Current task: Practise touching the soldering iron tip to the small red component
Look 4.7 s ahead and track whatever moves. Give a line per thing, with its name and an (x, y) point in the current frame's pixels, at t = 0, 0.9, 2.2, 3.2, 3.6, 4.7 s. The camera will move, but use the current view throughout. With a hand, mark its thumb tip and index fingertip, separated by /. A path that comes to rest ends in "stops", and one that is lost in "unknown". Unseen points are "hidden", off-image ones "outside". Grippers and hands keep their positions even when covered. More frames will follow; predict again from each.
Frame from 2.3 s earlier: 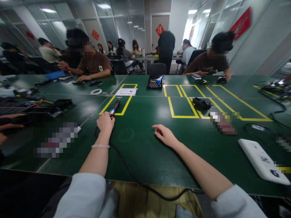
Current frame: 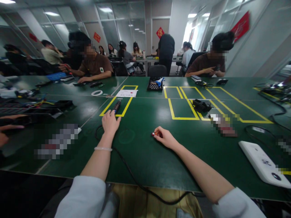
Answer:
corded soldering iron: (115, 111) (120, 113) (156, 124) (140, 115) (116, 112) (115, 113)
left hand: (121, 117)/(116, 112) (124, 122)/(119, 118) (152, 138)/(153, 127) (138, 125)/(137, 115) (118, 119)/(113, 113) (154, 134)/(157, 127)

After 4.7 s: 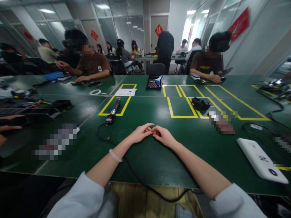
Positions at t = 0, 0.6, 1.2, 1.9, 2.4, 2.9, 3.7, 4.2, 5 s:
corded soldering iron: (113, 112) (113, 112) (113, 112) (114, 111) (131, 114) (155, 122) (156, 121) (142, 115) (116, 110)
small red component: (153, 131) (152, 132) (153, 131) (152, 131) (152, 131) (152, 131) (151, 132) (137, 125) (141, 125)
left hand: (152, 132)/(155, 125) (153, 132)/(156, 126) (153, 132)/(153, 131) (116, 120)/(111, 114) (131, 125)/(129, 116) (149, 136)/(152, 123) (154, 134)/(154, 123) (139, 127)/(138, 116) (116, 118)/(112, 116)

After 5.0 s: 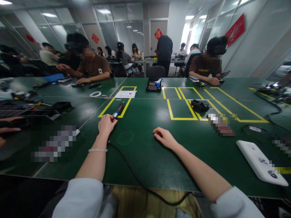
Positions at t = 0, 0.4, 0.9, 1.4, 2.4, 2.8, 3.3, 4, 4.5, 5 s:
corded soldering iron: (116, 113) (116, 114) (116, 114) (116, 114) (118, 114) (133, 116) (154, 124) (155, 123) (131, 114) (109, 114)
small red component: (141, 127) (143, 127) (153, 133) (153, 134) (152, 134) (152, 133) (152, 134) (151, 133) hidden hidden
left hand: (116, 120)/(113, 118) (144, 128)/(144, 127) (153, 135)/(155, 131) (154, 136)/(154, 134) (120, 123)/(116, 118) (135, 128)/(132, 120) (150, 138)/(152, 125) (153, 135)/(153, 124) (129, 123)/(127, 116) (111, 120)/(106, 118)

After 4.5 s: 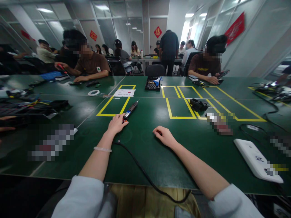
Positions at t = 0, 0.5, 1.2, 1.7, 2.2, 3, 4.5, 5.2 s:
corded soldering iron: (129, 113) (106, 112) (106, 113) (106, 113) (106, 113) (108, 112) (150, 123) (151, 122)
left hand: (128, 122)/(125, 114) (109, 119)/(104, 116) (150, 134)/(153, 130) (151, 134)/(151, 134) (151, 135)/(151, 133) (111, 121)/(104, 116) (147, 138)/(148, 126) (151, 135)/(150, 124)
right hand: (155, 133)/(153, 134) (154, 133)/(153, 134) (151, 137)/(149, 134) (151, 134)/(152, 136) (151, 134)/(152, 133) (152, 135)/(152, 134) stops

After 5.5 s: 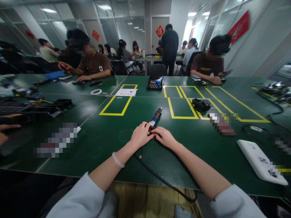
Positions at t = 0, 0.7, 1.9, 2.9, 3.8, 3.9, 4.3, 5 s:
corded soldering iron: (154, 121) (134, 113) (114, 111) (114, 111) (114, 110) (115, 111) (125, 113) (155, 122)
small red component: (144, 129) (132, 121) (150, 128) (155, 132) stops
left hand: (154, 134)/(153, 123) (134, 122)/(131, 114) (150, 130)/(153, 126) (155, 132)/(154, 132) (117, 120)/(111, 116) (118, 120)/(113, 116) (127, 123)/(123, 116) (152, 136)/(153, 126)

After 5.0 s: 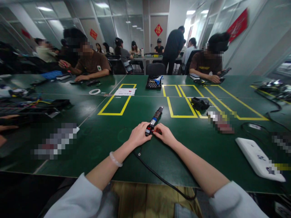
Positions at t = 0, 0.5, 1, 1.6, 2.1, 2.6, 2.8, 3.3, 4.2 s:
corded soldering iron: (154, 121) (155, 121) (155, 121) (152, 119) (122, 111) (115, 110) stops
left hand: (151, 135)/(152, 125) (153, 135)/(153, 124) (154, 134)/(153, 124) (151, 130)/(149, 118) (124, 118)/(117, 112) (117, 116)/(114, 117) (128, 116)/(127, 116) (153, 133)/(155, 126) (143, 123)/(143, 119)

